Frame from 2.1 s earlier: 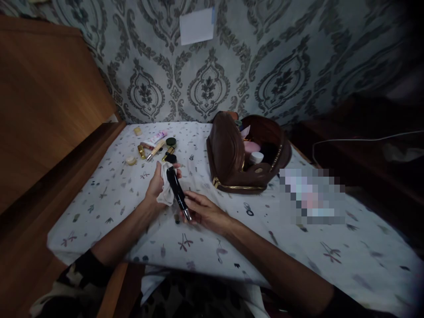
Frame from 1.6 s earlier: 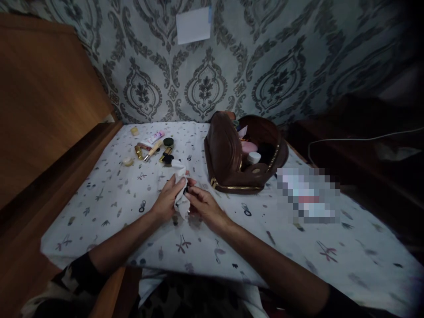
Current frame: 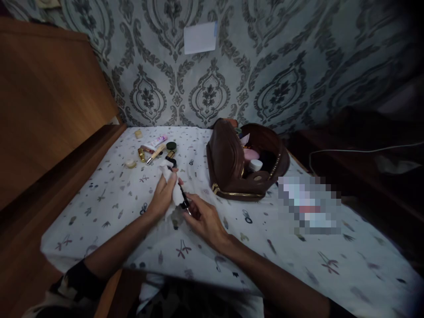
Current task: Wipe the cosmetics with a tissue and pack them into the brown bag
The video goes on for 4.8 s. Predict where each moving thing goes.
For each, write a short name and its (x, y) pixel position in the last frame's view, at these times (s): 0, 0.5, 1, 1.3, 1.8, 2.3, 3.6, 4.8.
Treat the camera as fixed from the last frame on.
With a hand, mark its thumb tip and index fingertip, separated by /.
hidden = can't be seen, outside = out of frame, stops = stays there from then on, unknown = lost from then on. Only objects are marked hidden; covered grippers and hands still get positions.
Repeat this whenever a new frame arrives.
black cosmetic tube: (183, 192) (180, 188) (186, 186) (185, 179) (181, 189) (181, 178) (206, 191) (372, 144)
white tissue: (174, 186) (165, 181) (174, 170) (191, 187) (182, 179) (193, 191) (194, 213) (204, 204)
left hand: (176, 172)/(179, 171) (168, 168)/(165, 167) (167, 164)/(175, 167) (190, 184)/(185, 188) (176, 175)/(165, 167) (193, 188)/(187, 175) (200, 213)/(205, 196) (203, 206)/(204, 203)
right hand: (183, 213)/(179, 197) (182, 207)/(178, 201) (184, 202)/(184, 197) (184, 201)/(186, 198) (183, 209)/(182, 193) (183, 206)/(187, 196) (200, 189)/(208, 181) (361, 140)/(373, 132)

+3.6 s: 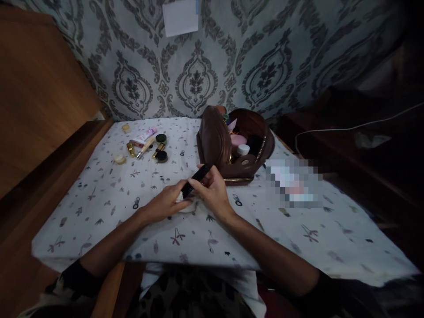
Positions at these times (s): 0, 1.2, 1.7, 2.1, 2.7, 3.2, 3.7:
black cosmetic tube: (196, 179) (345, 116) (264, 119) (238, 128) (234, 132) hidden hidden
white tissue: (185, 201) (196, 193) (196, 193) (197, 192) (198, 191) (197, 191) (169, 169)
left hand: (192, 201)/(196, 184) (194, 194)/(196, 192) (194, 190)/(192, 189) (195, 190)/(193, 190) (197, 189)/(195, 190) (197, 190)/(197, 190) (169, 166)/(169, 163)
right hand: (188, 177)/(198, 169) (334, 113)/(346, 104) (257, 126)/(262, 115) (234, 132)/(235, 126) (243, 130)/(235, 129) (258, 124)/(251, 125) (195, 189)/(190, 186)

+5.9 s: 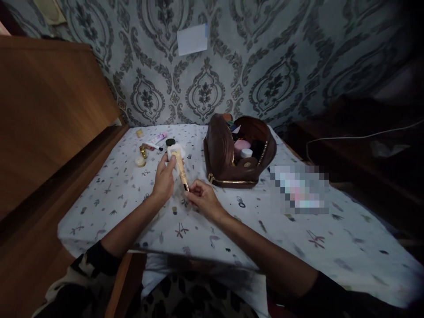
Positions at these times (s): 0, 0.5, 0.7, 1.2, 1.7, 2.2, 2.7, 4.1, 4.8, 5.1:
white tissue: (174, 155) (192, 170) (191, 169) (174, 161) (166, 163) (194, 172) (190, 184) (209, 194) (213, 190) (214, 189)
beige cosmetic tube: (181, 170) (184, 164) (181, 164) (181, 177) (174, 174) (179, 168) (197, 181) (283, 124) (236, 139) (232, 142)
left hand: (177, 154)/(177, 154) (191, 170)/(189, 172) (188, 169)/(187, 171) (180, 154)/(175, 161) (155, 141)/(171, 155) (197, 170)/(194, 184) (202, 185)/(193, 187) (211, 183)/(205, 195) unknown
right hand: (182, 193)/(192, 193) (187, 188)/(187, 185) (188, 187)/(190, 185) (190, 193)/(193, 193) (189, 189)/(184, 194) (192, 183)/(192, 186) (206, 177)/(204, 184) (309, 110)/(301, 124) (241, 136)/(247, 142) (239, 140)/(238, 143)

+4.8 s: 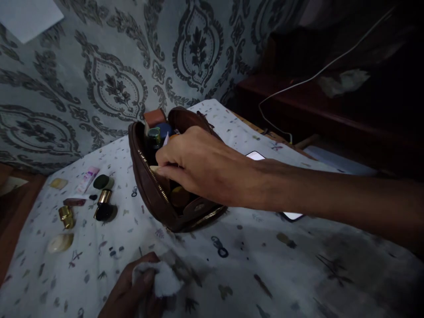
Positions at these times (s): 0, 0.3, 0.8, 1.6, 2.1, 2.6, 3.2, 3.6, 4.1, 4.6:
white tissue: (161, 279) (161, 278) (159, 278) (127, 270) (93, 253) (79, 276) outside (96, 260) (103, 278) (107, 271)
beige cosmetic tube: (159, 171) (158, 173) (155, 181) hidden hidden hidden hidden hidden hidden hidden
white tube with black cap: (78, 196) (78, 196) (78, 196) (78, 196) (78, 196) (100, 219) (134, 252) (142, 246) (142, 258) (142, 239)
right hand: (161, 166)/(174, 176) (165, 170)/(166, 174) (172, 172)/(182, 186) (133, 271)/(120, 265) (133, 270)/(127, 254) (133, 278)/(124, 284) (107, 313)/(113, 274) outside/(125, 299) outside outside/(126, 296)

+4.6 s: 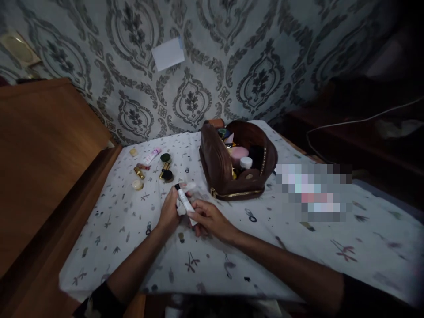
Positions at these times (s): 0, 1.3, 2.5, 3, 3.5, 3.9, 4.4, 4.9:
white tissue: (183, 200) (185, 218) (189, 211) (169, 210) (153, 201) (190, 199) (180, 197) (181, 195)
white tube with black cap: (186, 204) (191, 203) (185, 187) (178, 200) (178, 196) (188, 186) (192, 177) (197, 175)
left hand: (176, 187)/(187, 188) (190, 202)/(185, 218) (196, 209)/(192, 194) (167, 189)/(171, 201) (139, 183)/(149, 184) (194, 209)/(189, 198) (181, 196)/(179, 195) (192, 207)/(182, 184)
right hand: (187, 213)/(192, 216) (199, 200)/(199, 200) (191, 207)/(198, 205) (186, 222)/(189, 221) (186, 216)/(192, 216) (185, 213)/(195, 209) (193, 203)/(201, 202) (193, 202)/(200, 200)

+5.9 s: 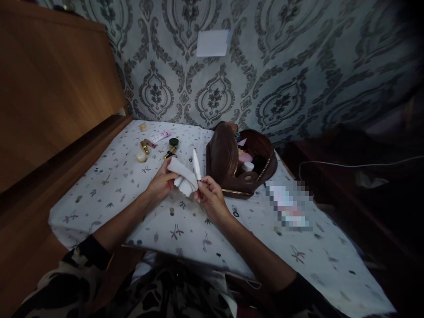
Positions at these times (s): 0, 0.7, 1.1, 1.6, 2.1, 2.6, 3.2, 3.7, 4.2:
white tissue: (183, 177) (177, 183) (179, 190) (177, 192) (196, 189) (181, 175) (181, 174) (174, 171) (176, 172)
white tube with black cap: (197, 165) (197, 165) (193, 169) (183, 173) (183, 173) (182, 180) (181, 180) (217, 159) (258, 134)
left hand: (181, 175)/(176, 157) (177, 175)/(181, 158) (183, 177)/(184, 174) (182, 172)/(178, 177) (196, 191)/(190, 183) (184, 171)/(178, 174) (175, 159)/(170, 173) (176, 162)/(170, 168) (176, 163)/(169, 168)
right hand: (198, 181)/(201, 184) (196, 183)/(197, 183) (194, 186)/(196, 187) (188, 189)/(192, 191) (190, 193)/(192, 194) (188, 191)/(191, 193) (185, 192)/(188, 194) (221, 177)/(221, 179) (266, 139)/(263, 138)

